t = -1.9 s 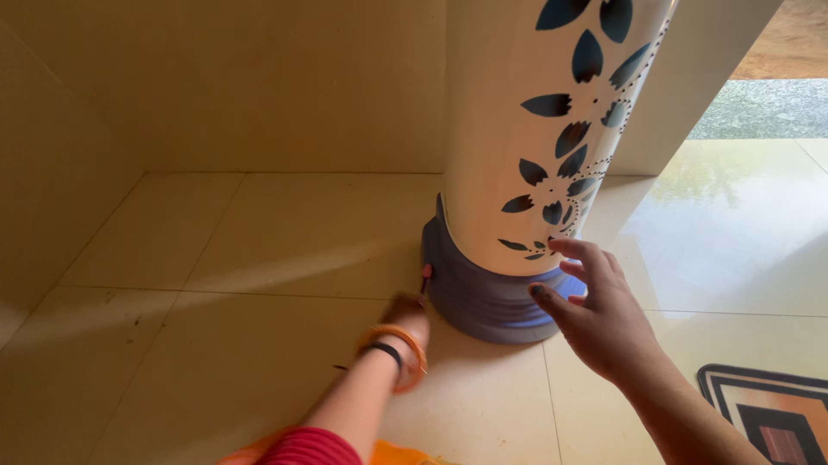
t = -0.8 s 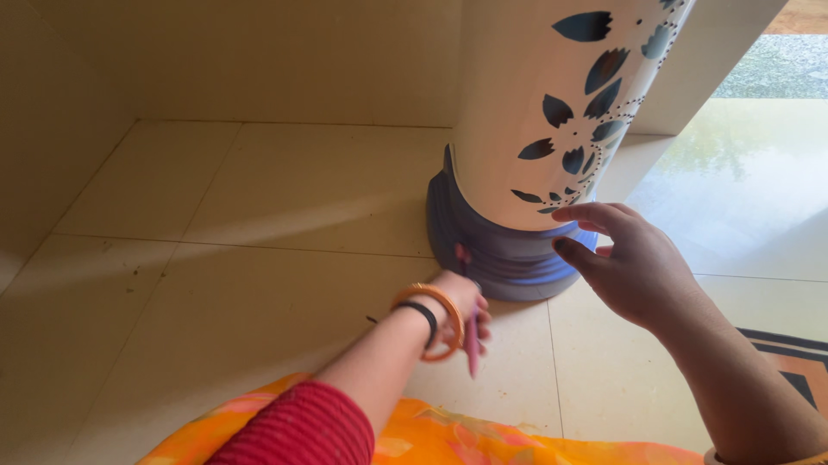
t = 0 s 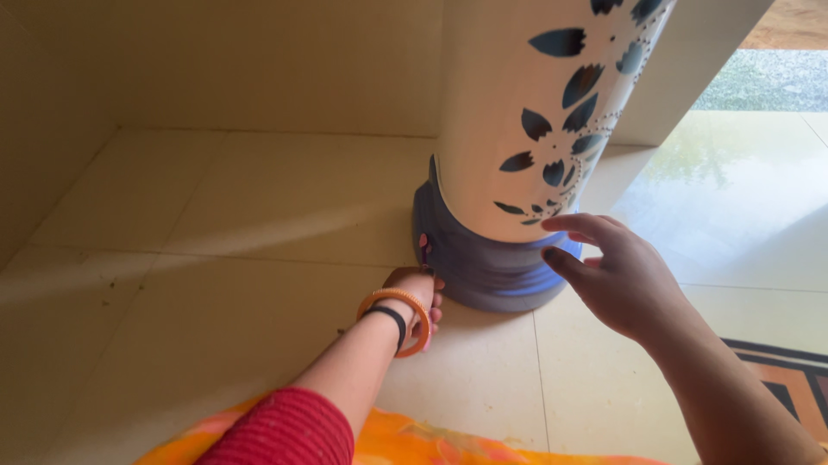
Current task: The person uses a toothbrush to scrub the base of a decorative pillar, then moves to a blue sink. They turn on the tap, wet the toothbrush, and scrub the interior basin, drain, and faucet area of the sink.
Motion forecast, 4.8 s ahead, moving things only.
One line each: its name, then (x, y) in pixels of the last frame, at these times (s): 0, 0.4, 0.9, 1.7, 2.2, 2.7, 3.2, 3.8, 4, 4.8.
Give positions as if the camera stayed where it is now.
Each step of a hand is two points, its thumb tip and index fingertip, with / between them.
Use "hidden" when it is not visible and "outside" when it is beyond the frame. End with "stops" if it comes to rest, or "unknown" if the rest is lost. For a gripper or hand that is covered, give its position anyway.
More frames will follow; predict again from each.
pink and purple toothbrush: (426, 264) (416, 239) (417, 241) (416, 233) (406, 191) (421, 253) (417, 213) (431, 237) (435, 251) (422, 200)
left hand: (428, 280)/(443, 290) (414, 261)/(423, 266) (398, 236)/(398, 242) (414, 253)/(411, 257) (397, 216)/(394, 223) (417, 272)/(415, 276) (411, 236)/(407, 239) (434, 256)/(436, 266) (445, 278)/(451, 289) (425, 231)/(426, 243)
right hand: (544, 252)/(552, 225) (519, 264)/(604, 167) (523, 272)/(594, 177) (526, 260)/(592, 173) (547, 255)/(583, 169) (538, 261)/(584, 179) (535, 259)/(586, 173) (540, 256)/(590, 174) (542, 254)/(588, 173) (525, 257)/(594, 168)

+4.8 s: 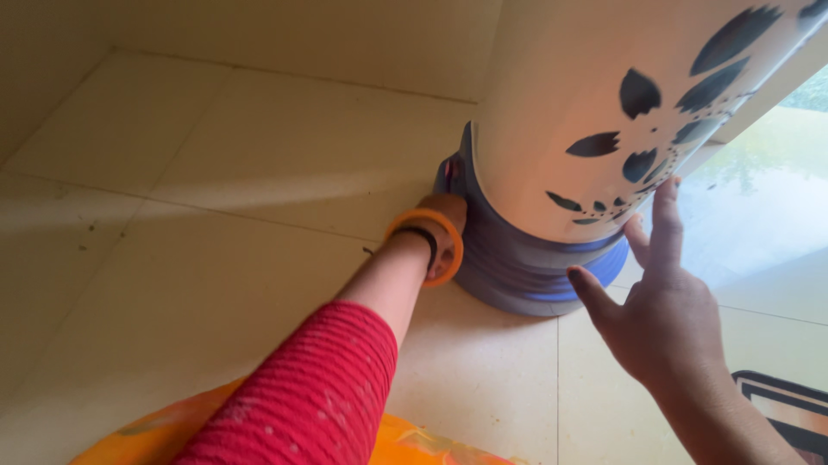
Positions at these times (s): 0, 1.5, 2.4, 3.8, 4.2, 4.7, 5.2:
pink and purple toothbrush: (449, 186) (617, 243) (642, 204) (615, 227) (629, 218) (641, 209) (650, 191)
left hand: (448, 222)/(447, 234) (492, 169)/(488, 173) (489, 169)/(489, 176) (511, 182)/(510, 171) (545, 191)/(528, 181) (548, 189)/(532, 185) (542, 177)/(534, 171)
right hand: (572, 277)/(680, 183) (660, 249)/(654, 249) (682, 226)/(677, 223) (650, 232)/(647, 235) (659, 228)/(657, 224) (670, 225)/(670, 222) (686, 216)/(684, 210)

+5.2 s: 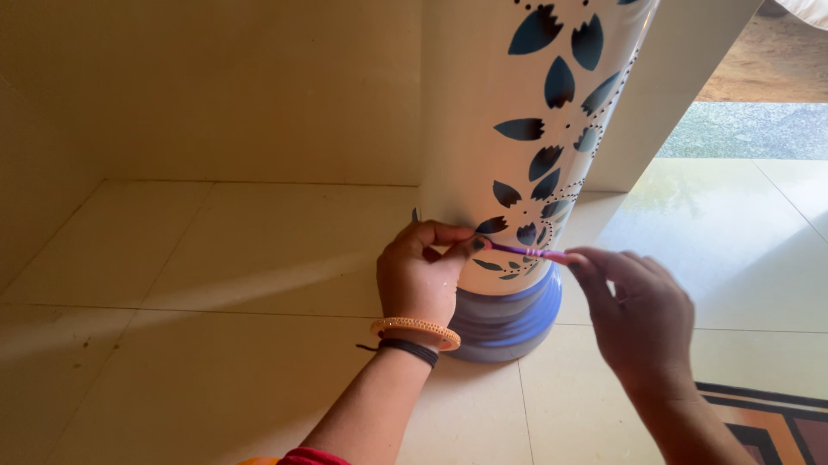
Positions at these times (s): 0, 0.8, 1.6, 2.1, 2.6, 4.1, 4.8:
pink and purple toothbrush: (546, 254) (550, 298) (552, 281) (560, 273) (551, 266) (542, 295) (580, 302)
left hand: (469, 252)/(464, 248) (499, 292)/(491, 291) (497, 285)/(475, 283) (496, 268)/(474, 262) (481, 254)/(470, 247) (474, 307)/(464, 290) (446, 279)/(426, 254)
right hand: (573, 270)/(574, 265) (557, 297)/(573, 299) (563, 289)/(585, 285) (570, 278)/(588, 275) (566, 281)/(566, 261) (553, 308)/(566, 294) (591, 302)/(598, 296)

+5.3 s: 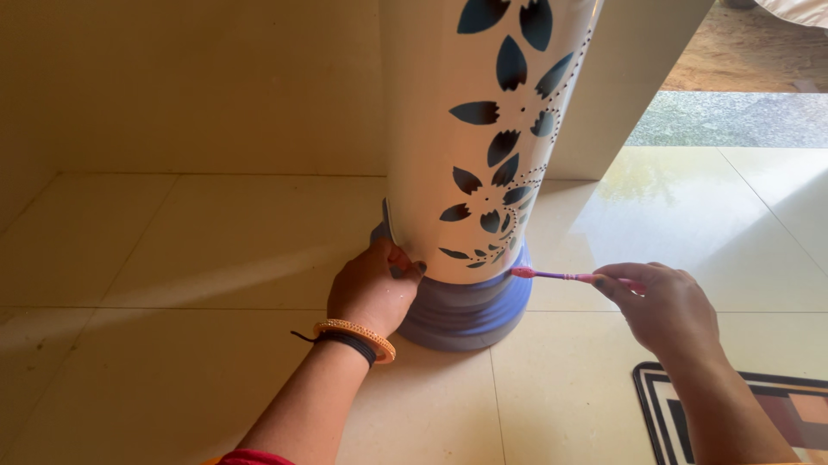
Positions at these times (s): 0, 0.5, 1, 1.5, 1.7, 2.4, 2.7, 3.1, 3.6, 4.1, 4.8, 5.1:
pink and purple toothbrush: (577, 276) (588, 267) (525, 284) (510, 284) (526, 252) (510, 268) (502, 279) (495, 283) (497, 282) (505, 290) (827, 52) hidden
left hand: (420, 266)/(404, 268) (418, 268)/(406, 277) (419, 269)/(405, 277) (418, 276)/(403, 279) (419, 276)/(403, 281) (415, 278)/(400, 282) (416, 280)/(404, 280) (416, 280)/(404, 282) (405, 278)/(404, 274) (399, 271)/(409, 268) outside unknown
right hand: (592, 279)/(601, 276) (610, 267)/(607, 257) (521, 288)/(514, 279) (507, 286)/(499, 266) (519, 275)/(512, 248) (497, 289)/(498, 280) (512, 293)/(511, 278) (513, 289)/(509, 277) (514, 291)/(516, 271) (517, 295)/(523, 279) outside unknown

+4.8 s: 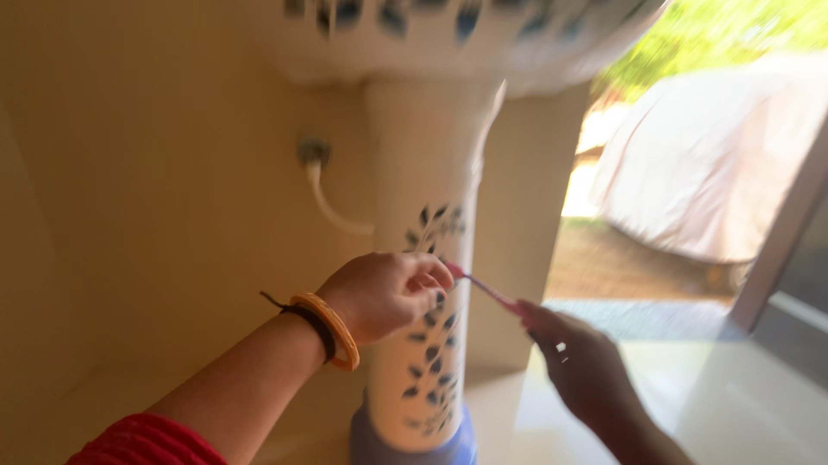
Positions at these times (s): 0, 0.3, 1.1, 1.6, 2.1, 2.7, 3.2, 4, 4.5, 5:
pink and purple toothbrush: (502, 300) (635, 166) outside outside outside outside outside outside (684, 142) (468, 43)
left hand: (432, 295)/(442, 287) (546, 142)/(579, 91) outside (774, 303)/(766, 293) outside outside outside (817, 220)/(795, 250) (640, 106)/(626, 144) outside/(342, 43)
right hand: (533, 329)/(525, 301) (681, 203)/(670, 170) outside outside outside outside outside outside (706, 140)/(687, 149) (486, 48)/(477, 57)

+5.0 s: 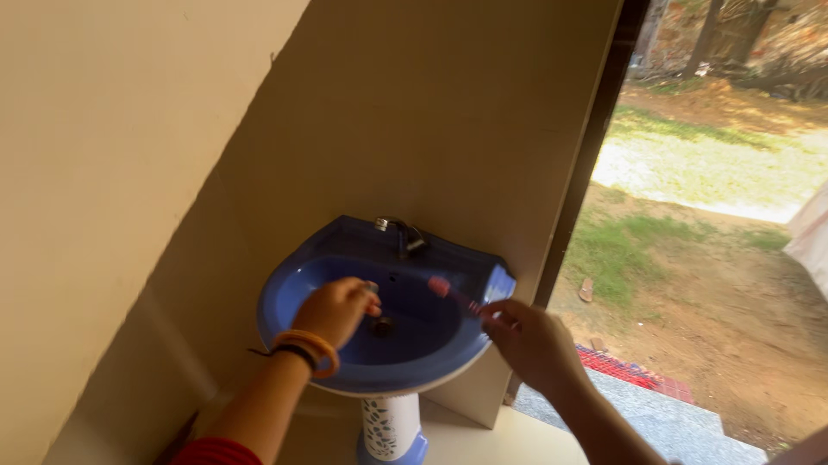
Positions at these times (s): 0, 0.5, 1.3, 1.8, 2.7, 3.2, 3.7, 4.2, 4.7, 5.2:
pink and purple toothbrush: (479, 310) (429, 257) (385, 262) (355, 298) (361, 334) (363, 320) (336, 329) (320, 357) (306, 382) (310, 405)
chrome tap handle: (415, 244) (415, 244) (390, 254) (371, 241) stops
left hand: (372, 288)/(377, 304) (338, 233)/(346, 225) (338, 236)/(356, 242) (330, 264)/(336, 263) (337, 294)/(342, 286) (329, 267)/(341, 275) (300, 275)/(302, 268) (347, 290)/(341, 289) (290, 351)/(297, 349) (277, 380)/(285, 372)
right hand: (486, 329)/(489, 317) (427, 271)/(421, 265) (381, 273)/(380, 273) (348, 286)/(354, 297) (359, 239)/(350, 236) (360, 237)/(354, 238) (339, 272)/(329, 272) (361, 260)/(353, 256) (307, 282)/(302, 278) (317, 269)/(316, 271)

